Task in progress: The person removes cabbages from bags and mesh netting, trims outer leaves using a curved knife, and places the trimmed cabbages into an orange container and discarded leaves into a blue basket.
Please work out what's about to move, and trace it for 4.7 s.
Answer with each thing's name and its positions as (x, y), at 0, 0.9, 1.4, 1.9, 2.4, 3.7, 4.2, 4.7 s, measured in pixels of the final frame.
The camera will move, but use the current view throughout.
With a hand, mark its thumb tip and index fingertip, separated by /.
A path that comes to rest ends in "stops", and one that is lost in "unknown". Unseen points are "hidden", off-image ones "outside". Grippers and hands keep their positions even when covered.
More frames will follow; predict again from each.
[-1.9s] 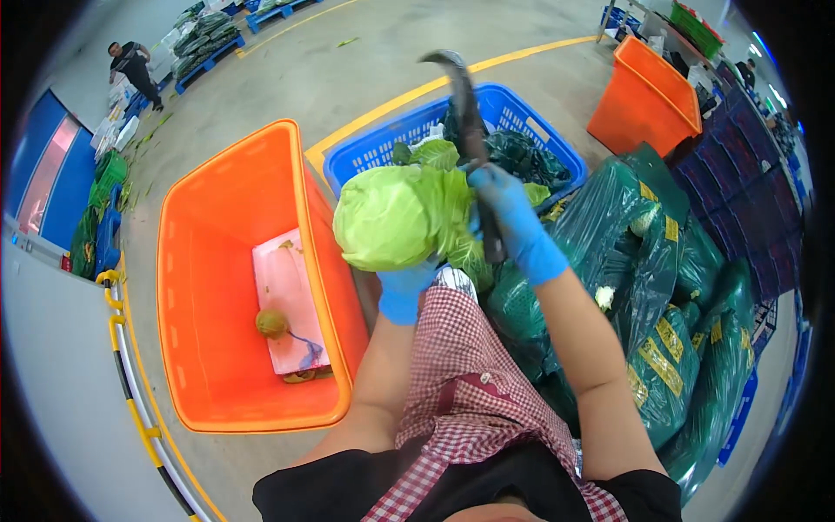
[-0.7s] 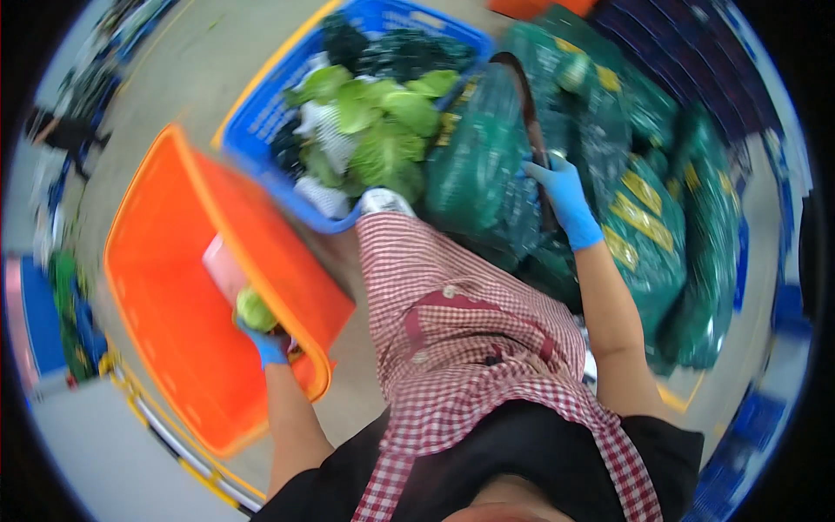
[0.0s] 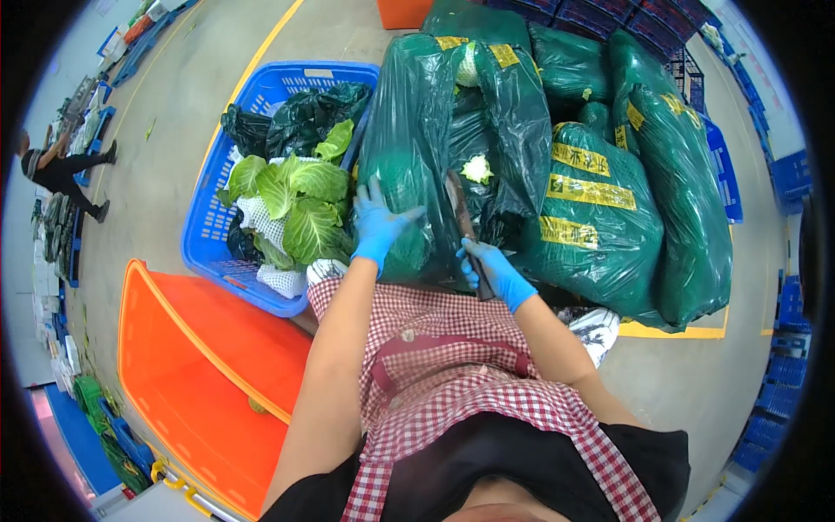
curved knife: (465, 224) (432, 147) (505, 124) (515, 127) (479, 143) (483, 144) (362, 101) (400, 132)
green cabbage: hidden (410, 188) (502, 165) (461, 177) (438, 180) (348, 217) (320, 262) (345, 234)
white foam net: hidden (407, 196) (496, 175) (449, 194) (429, 195) (359, 218) (335, 187) (275, 141)
left hand: (422, 214)/(370, 177) (355, 197)/(357, 185) (452, 176)/(450, 142) (433, 196)/(429, 188) (466, 187)/(434, 156) (329, 233)/(345, 206) (288, 277)/(298, 250) (338, 245)/(320, 196)
right hand: (466, 240)/(460, 255) (418, 180)/(427, 176) (492, 168)/(490, 162) (490, 158)/(499, 155) (466, 182)/(474, 180) (456, 203)/(460, 191) (337, 154)/(345, 145) (396, 164)/(402, 167)

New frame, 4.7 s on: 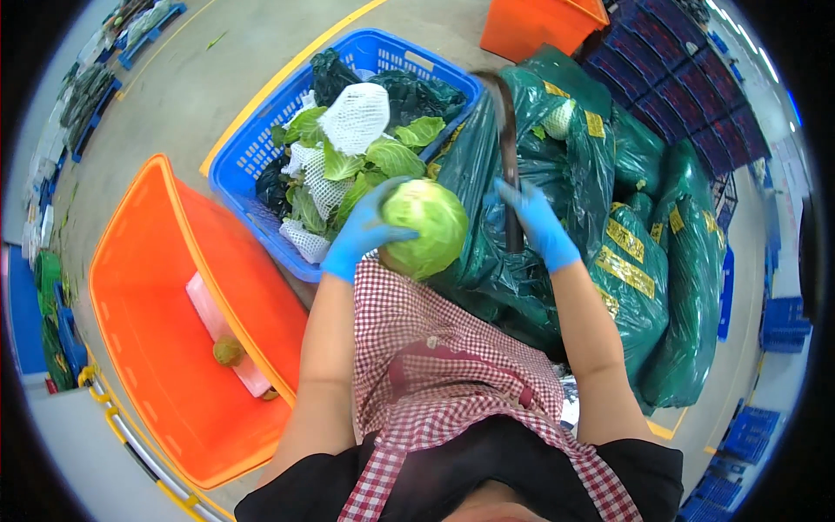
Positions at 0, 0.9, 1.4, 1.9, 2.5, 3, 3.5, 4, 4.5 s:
curved knife: (509, 157) (492, 257) (496, 252) (516, 289) (480, 223) (483, 87) (368, 90) (335, 141) (378, 24)
green cabbage: (424, 227) (461, 244) (466, 246) (441, 243) (419, 254) (323, 234) (289, 239) (326, 231) (284, 232)
large veined cabbage leaf: hidden hidden hidden hidden (423, 223) (442, 177) (380, 207) stops
dark green cabbage leaf: hidden hidden hidden hidden hidden hidden hidden (360, 166) (346, 111)
left hand: (417, 236)/(408, 181) (476, 255)/(439, 196) (480, 253)/(455, 198) (446, 250)/(421, 203) (408, 267)/(375, 227) (336, 247)/(325, 215) (295, 241)/(292, 207) (274, 237)/(301, 208) (282, 238)/(304, 209)
right hand: (497, 183)/(494, 187) (508, 302)/(520, 294) (506, 284)/(513, 279) (508, 312)/(518, 308) (450, 280)/(461, 252) (481, 157)/(470, 133) (346, 144)/(360, 131) (367, 204)/(377, 192) (346, 54)/(367, 65)

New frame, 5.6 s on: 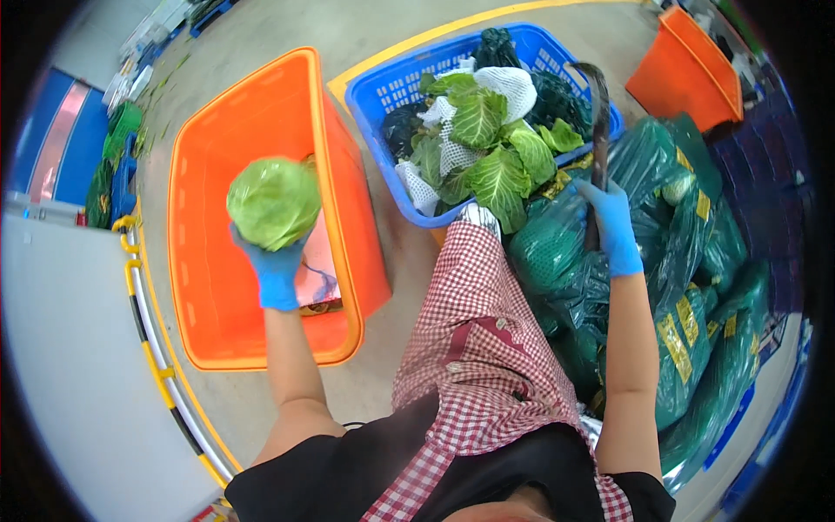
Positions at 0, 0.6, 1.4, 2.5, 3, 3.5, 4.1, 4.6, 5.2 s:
curved knife: (600, 146) (611, 291) (633, 246) (675, 250) (656, 252) (623, 258) (609, 259) (583, 264) (584, 264)
green cabbage: hidden hidden (631, 251) (633, 271) (615, 245) (608, 242) (581, 220) (577, 226) (577, 227)
white foam net: hidden hidden (639, 253) (647, 269) (631, 240) (613, 191) (589, 194) (586, 203) (584, 203)
green plastic bag with yellow tape: (613, 241) (613, 241) (646, 236) stops
left hand: (232, 221)/(261, 190) (302, 168)/(289, 155) (584, 245)/(585, 254) (617, 263)/(626, 235) (617, 211)/(619, 213) (568, 133)/(578, 142) (570, 237)/(607, 205) (577, 242)/(578, 192) (574, 242)/(582, 189)
right hand: (578, 182)/(579, 184) (589, 304)/(589, 304) (606, 275)/(609, 264) (644, 259)/(647, 253) (631, 262)/(629, 264) (601, 260)/(598, 265) (584, 278)/(586, 285) (567, 282)/(575, 286) (575, 286)/(584, 285)

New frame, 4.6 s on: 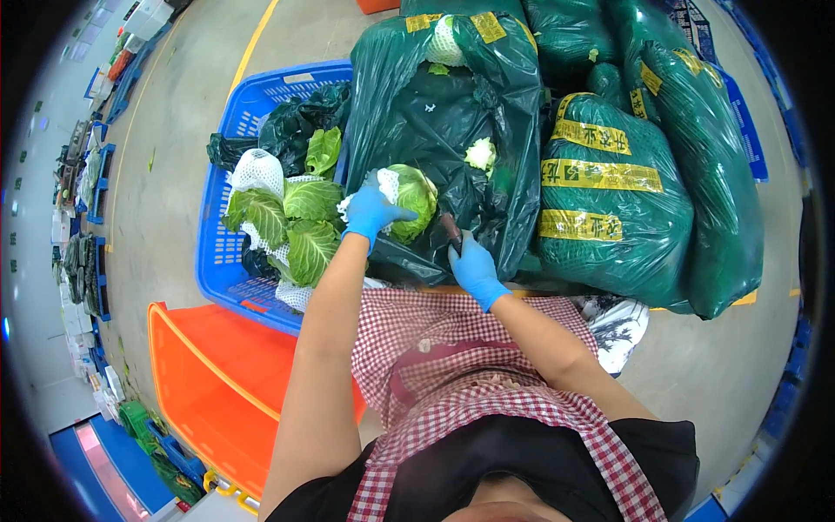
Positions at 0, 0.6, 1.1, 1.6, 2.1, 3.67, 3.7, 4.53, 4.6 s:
curved knife: (446, 219) (449, 216) (447, 209) (445, 165) (392, 194) (400, 170) (393, 171) (276, 233) (249, 256)
green cabbage: (403, 202) (406, 202) (405, 202) (395, 225) (383, 236) (385, 205) (385, 205) (282, 325) (285, 331)
white foam net: (372, 193) (376, 193) (375, 195) (363, 231) (354, 231) (394, 249) stops
left hand: (414, 217)/(376, 174) (415, 217)/(377, 168) (408, 219)/(373, 175) (402, 264)/(365, 216) (388, 254)/(354, 227) (365, 207)/(387, 196) (354, 214)/(381, 198) (293, 305)/(297, 278) (283, 316)/(283, 287)
right hand: (449, 250)/(461, 242) (461, 242)/(469, 230) (471, 243)/(473, 236) (442, 212)/(438, 196) (415, 242)/(415, 225) (418, 224)/(412, 206) (409, 225)/(402, 206) (294, 309)/(296, 274) (274, 325)/(278, 289)

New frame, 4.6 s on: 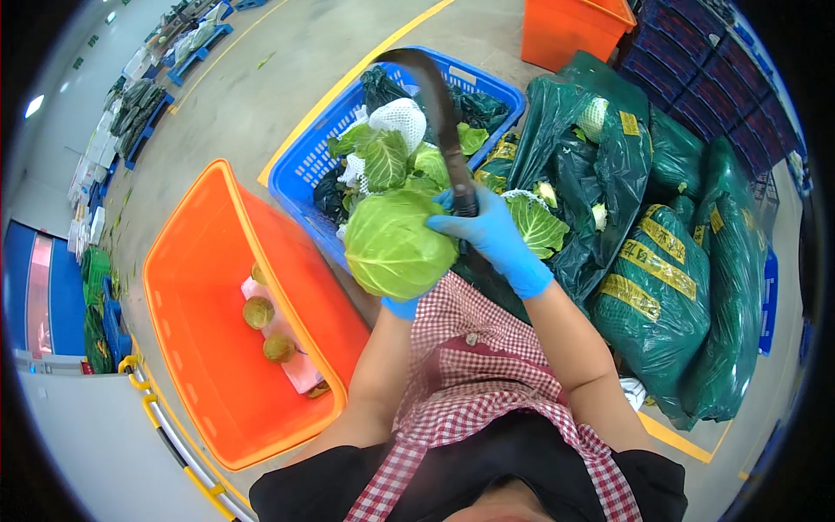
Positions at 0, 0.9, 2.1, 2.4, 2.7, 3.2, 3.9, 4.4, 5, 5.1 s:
curved knife: (451, 154) (365, 125) (579, 221) (581, 239) (590, 257) (625, 191) (611, 217) (591, 193) (593, 188) (588, 226)
green cabbage: (399, 243) (392, 246) (224, 312) (258, 317) hidden hidden hidden hidden hidden hidden
cabbage in white foam net: (592, 119) (592, 119) (592, 119) (592, 119) (592, 119) (592, 119) (600, 167) hidden hidden hidden
green plastic bag with yellow tape: (574, 189) (574, 189) (574, 189) (574, 189) (574, 189) (573, 184) (578, 185) (580, 209) (567, 216) (568, 216)
left hand: (389, 235)/(403, 212) (376, 242)/(389, 209) (209, 338)/(217, 304) (261, 329)/(253, 316) (258, 227)/(248, 213) (552, 165)/(532, 123) (506, 256)/(517, 254) (563, 243)/(566, 202) (563, 198)/(554, 203) (557, 197)/(552, 202)
right hand: (435, 219)/(443, 198) (357, 207)/(362, 184) (571, 250)/(569, 248) (569, 262)/(566, 260) (581, 280)/(580, 277) (620, 213)/(629, 209) (600, 247)/(599, 248) (585, 221)/(585, 224) (594, 232)/(598, 230) (590, 262)/(597, 259)

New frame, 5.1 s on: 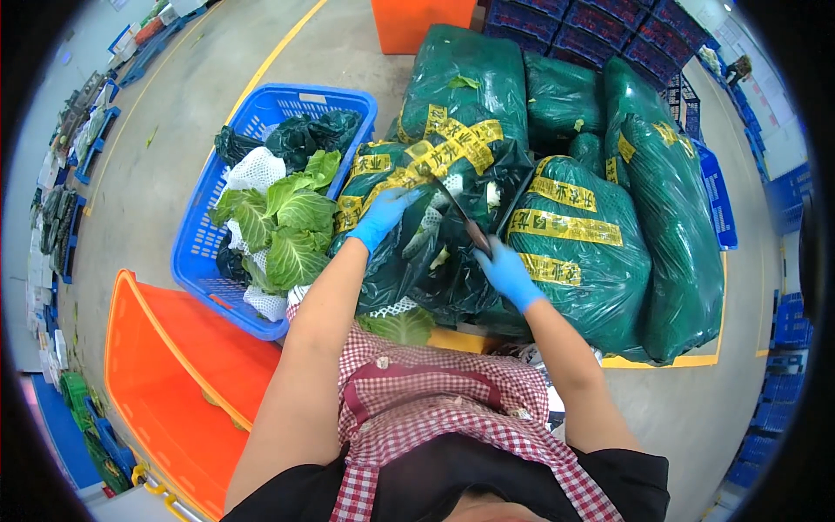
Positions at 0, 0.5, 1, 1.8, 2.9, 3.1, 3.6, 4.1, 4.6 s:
curved knife: (463, 215) (475, 250) (449, 206) (456, 222) (484, 176) (454, 113) (520, 191) (516, 209) (459, 225)
green cabbage: (423, 231) (423, 231) (423, 231) (385, 211) (429, 227) (448, 253) (477, 242) (469, 235) (408, 250)
white foam net: (423, 231) (423, 231) (423, 231) (383, 210) (420, 224) (394, 193) (233, 208) (219, 253) (219, 253)
green plastic bag with yellow tape: (433, 215) (424, 222) stops
left hand: (418, 198)/(419, 203) (337, 198)/(348, 194) (322, 203)/(317, 214) (377, 201)/(352, 174) (399, 233)/(383, 213) (403, 217)/(418, 212) (220, 222)/(191, 232) (489, 259)/(454, 206) (426, 270)/(392, 214)
right hand: (477, 253)/(486, 245) (486, 288)/(493, 282) (447, 262)/(453, 258) (427, 267)/(434, 259) (453, 208)/(462, 202) (418, 166)/(426, 154) (500, 220)/(508, 219) (499, 241)/(504, 242) (447, 263)/(460, 261)

